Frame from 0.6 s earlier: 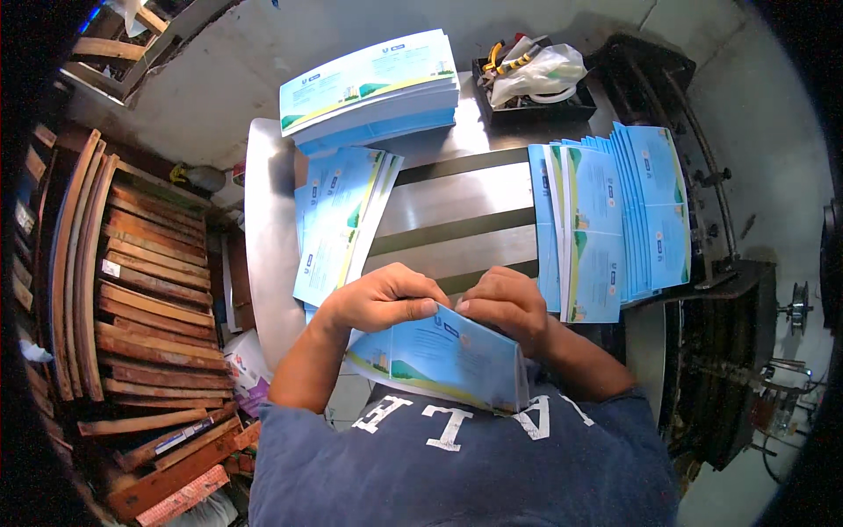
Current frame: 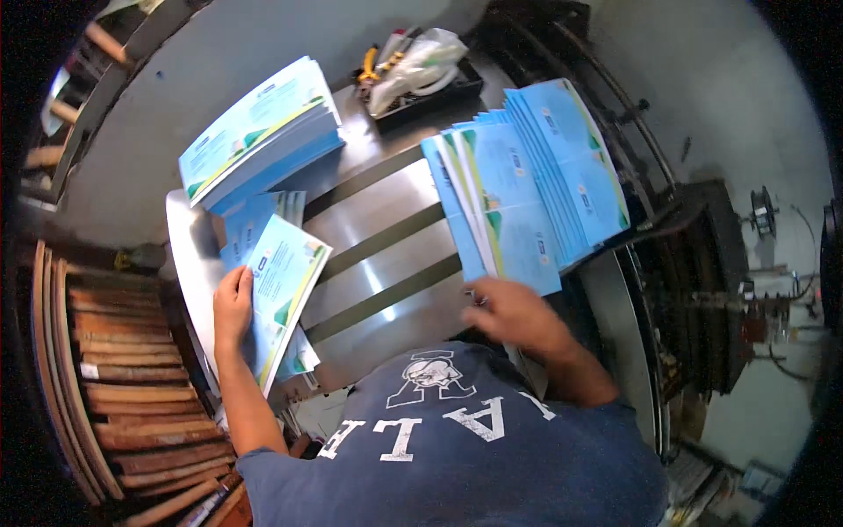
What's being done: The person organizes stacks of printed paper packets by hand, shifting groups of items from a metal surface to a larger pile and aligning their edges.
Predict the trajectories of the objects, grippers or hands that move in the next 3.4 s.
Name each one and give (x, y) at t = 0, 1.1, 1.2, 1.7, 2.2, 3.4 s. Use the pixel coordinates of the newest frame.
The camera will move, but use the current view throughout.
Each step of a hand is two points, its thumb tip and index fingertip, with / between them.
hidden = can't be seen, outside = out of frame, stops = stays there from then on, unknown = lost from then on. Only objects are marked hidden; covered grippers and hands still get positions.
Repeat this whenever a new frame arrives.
bundle of blue printed packets: (508, 211) (408, 248) (401, 249) (405, 245) (430, 262) (266, 285)
left hand: (250, 275)/(253, 270) (434, 272)/(431, 259) (435, 276)/(439, 255) (441, 260)/(443, 246) (480, 268)/(469, 259) (247, 247)/(241, 251)
right hand: (467, 314)/(472, 293) (451, 329)/(453, 270) (451, 327)/(456, 265) (463, 316)/(461, 304) (500, 308)/(498, 295) (517, 344)/(525, 337)

